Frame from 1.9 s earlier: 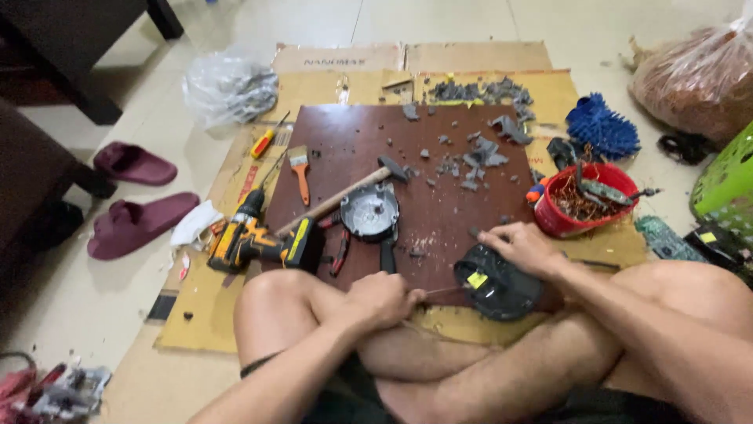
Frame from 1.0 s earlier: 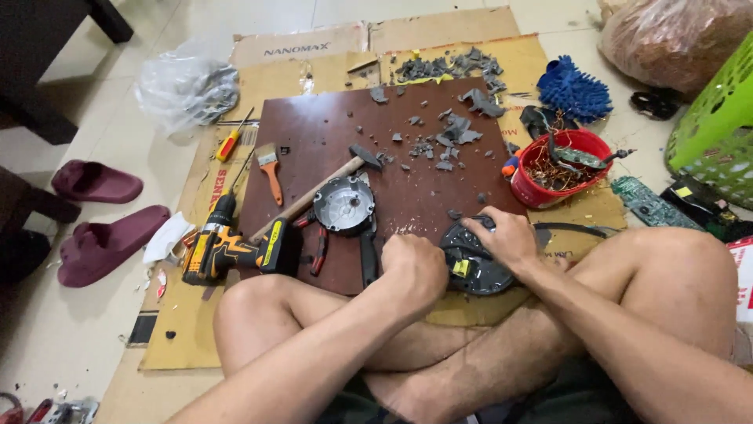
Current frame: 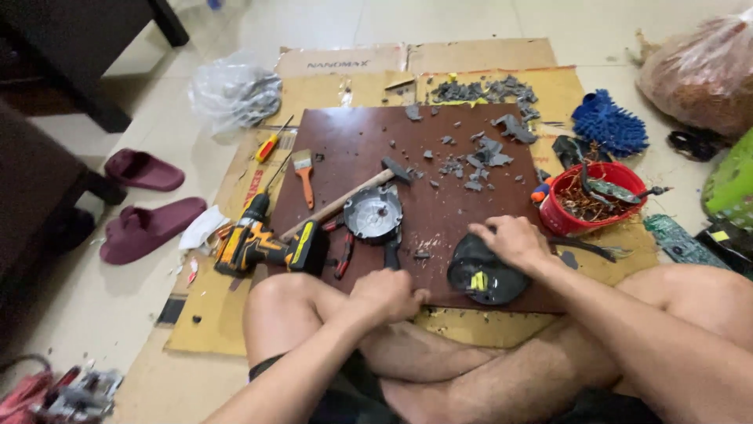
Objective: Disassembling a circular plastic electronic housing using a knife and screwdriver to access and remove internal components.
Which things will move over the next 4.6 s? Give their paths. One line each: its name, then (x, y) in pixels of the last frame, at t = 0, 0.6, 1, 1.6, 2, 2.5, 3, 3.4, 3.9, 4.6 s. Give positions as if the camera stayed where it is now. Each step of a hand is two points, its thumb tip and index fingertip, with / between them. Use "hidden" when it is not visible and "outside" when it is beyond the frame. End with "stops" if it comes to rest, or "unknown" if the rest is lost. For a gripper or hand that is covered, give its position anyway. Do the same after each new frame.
round black plastic housing with cord: (487, 272) (495, 274) (491, 268) (494, 268) (495, 266) (494, 266) (491, 278) (492, 276) (501, 278) (504, 275)
blue-handled screwdriver: hidden (440, 291) (443, 286) (450, 276) (448, 276) (460, 296) (456, 292) (453, 288) (473, 273) (467, 271)
small yellow-taped transformer: (478, 281) (478, 281) (478, 281) (478, 281) (478, 281) (478, 281) (478, 281) (478, 281) (481, 246) (496, 235)
left hand: (423, 296)/(400, 300) (419, 311)/(427, 302) (420, 301)/(437, 300) (429, 281)/(430, 285) (429, 283)/(442, 289) (456, 326)/(457, 305) (427, 279)/(424, 284) (442, 311)/(449, 291) (471, 296)/(470, 278) (459, 290)/(469, 276)
right hand: (472, 227)/(479, 234) (490, 219)/(496, 211) (471, 224)/(478, 233) (473, 221)/(481, 228) (471, 222)/(480, 228) (469, 222)/(488, 230) (480, 231)/(495, 247) (476, 230)/(492, 239) (498, 231)/(510, 256) (499, 234)/(520, 251)

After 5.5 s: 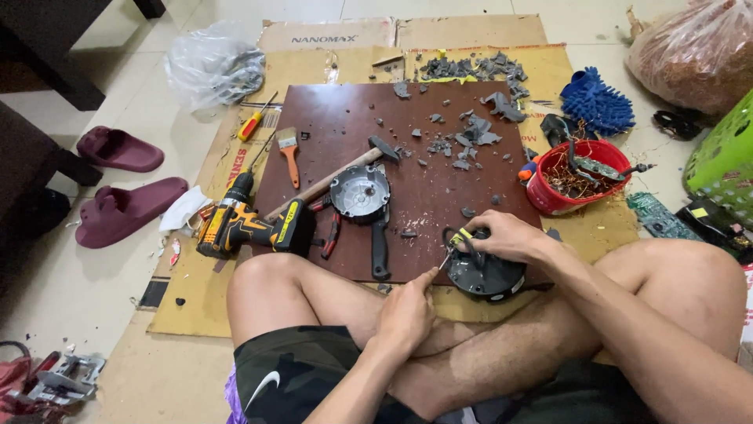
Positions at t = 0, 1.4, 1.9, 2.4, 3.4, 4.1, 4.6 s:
round black plastic housing with cord: (486, 269) (598, 231) (571, 238) stops
blue-handled screwdriver: (440, 266) (520, 232) (442, 233) (433, 242) stops
small yellow-taped transformer: (461, 239) (526, 199) (449, 265) (434, 283) (417, 281) (420, 276) (435, 286)
left hand: (425, 293)/(432, 271) (528, 251)/(529, 240) (458, 280)/(444, 241) (446, 297)/(435, 277) (414, 268)/(432, 267) (416, 259)/(422, 260) (451, 305)/(449, 282)
right hand: (461, 249)/(467, 236) (529, 198)/(536, 200) (462, 260)/(463, 269) (442, 282)/(440, 299) (451, 270)/(466, 278) (471, 262)/(485, 274) (437, 279)/(445, 296)

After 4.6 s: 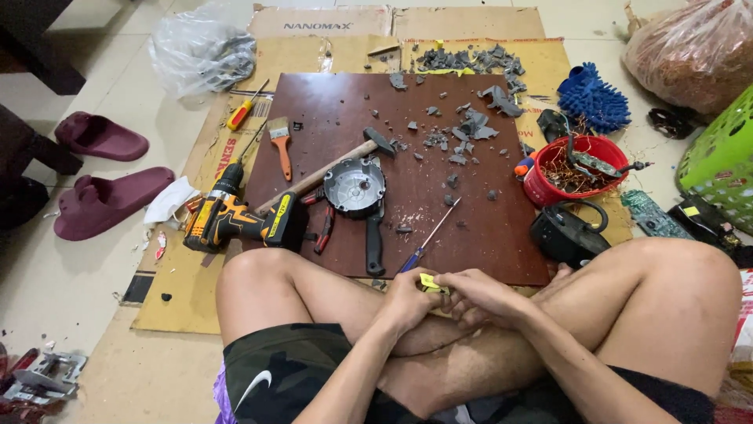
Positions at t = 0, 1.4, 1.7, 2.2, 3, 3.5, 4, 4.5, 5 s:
small yellow-taped transformer: (429, 284) (417, 281) (430, 286) (413, 274) (434, 272) (444, 272) (463, 259) stops
strip of yellow tape: (440, 286) (443, 278) (456, 272) (472, 273) (484, 123) stops
black-handled knife: (374, 238) (374, 238) (374, 238) (374, 238) (374, 238) (374, 238) (373, 226) (338, 206) (330, 205)
round black housing half with silvery interior: (355, 187) (355, 187) (355, 187) (355, 187) (355, 187) (355, 187) (355, 187) (340, 173) (323, 165)
left hand: (445, 303)/(443, 280) (418, 264)/(427, 262) (436, 271)/(436, 274) (414, 260)/(418, 260) (438, 284)/(435, 268) (440, 288)/(440, 272) (394, 263)/(385, 254) (341, 231)/(340, 224) (348, 231)/(342, 228)
right hand: (431, 277)/(439, 294) (443, 272)/(441, 276) (447, 263)/(446, 265) (465, 254)/(459, 265) (443, 277)/(436, 263) (442, 266)/(442, 264) (459, 243)/(460, 252) stops

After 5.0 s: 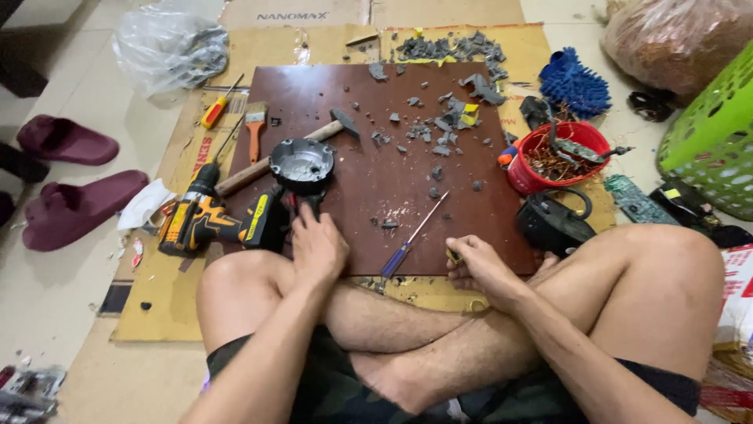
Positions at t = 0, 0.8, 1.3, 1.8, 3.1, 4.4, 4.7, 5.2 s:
round black plastic housing with cord: (553, 225) (553, 225) (553, 225) (553, 225) (604, 206) (549, 222) stops
blue-handled screwdriver: (413, 237) (399, 219) (400, 221) (400, 218) (363, 217) (357, 209) (346, 210) (346, 210)
small yellow-taped transformer: (453, 256) (499, 244) (484, 251) (466, 248) (569, 185) hidden (500, 198) (512, 197)
orange and black cordless drill: (211, 221) (211, 221) (211, 221) (211, 221) (211, 221) (211, 221) (211, 221) (177, 209)
red bucket of copper wire scrap: (558, 158) (558, 158) (558, 158) (558, 158) (558, 158) (582, 144) (571, 151) (571, 151)
left hand: (331, 232)/(325, 229) (371, 251)/(355, 237) (382, 278)/(382, 292) (396, 274)/(377, 256) (380, 263)/(365, 251) (379, 253)/(359, 244) (334, 236)/(313, 216) (235, 221)/(221, 204)
right hand: (446, 239)/(450, 249) (496, 226)/(497, 225) (475, 234)/(475, 238) (469, 228)/(459, 250) (561, 195)/(569, 189) (542, 160)/(542, 165) (488, 197)/(485, 195) (496, 200)/(496, 195)

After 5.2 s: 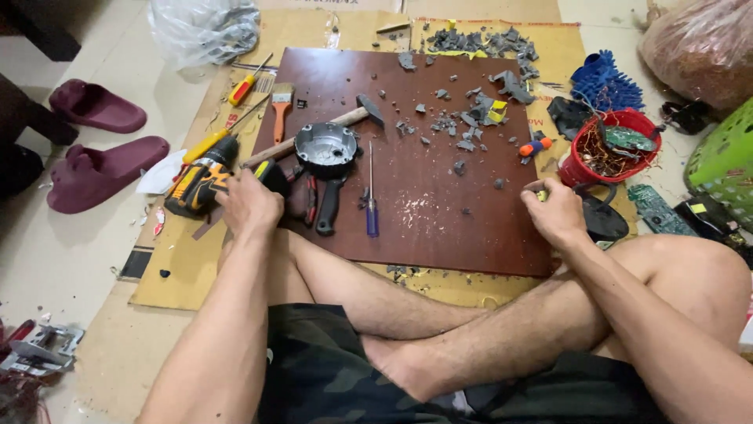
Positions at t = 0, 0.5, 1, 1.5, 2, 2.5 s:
blue-handled screwdriver: (372, 194) (373, 196) (400, 214) (422, 255) (436, 261) (435, 264)
small yellow-taped transformer: (541, 194) (501, 226) (459, 242) (463, 240) stops
left hand: (264, 198)/(252, 181) (395, 236)/(382, 228) (395, 230)/(396, 227) (415, 274)/(427, 255) (418, 286)/(434, 264) (418, 289)/(437, 267)
right hand: (525, 196)/(525, 191) (484, 235)/(483, 226) (460, 245)/(461, 236) (462, 253)/(455, 230) (456, 252)/(461, 231) (458, 253)/(463, 233)

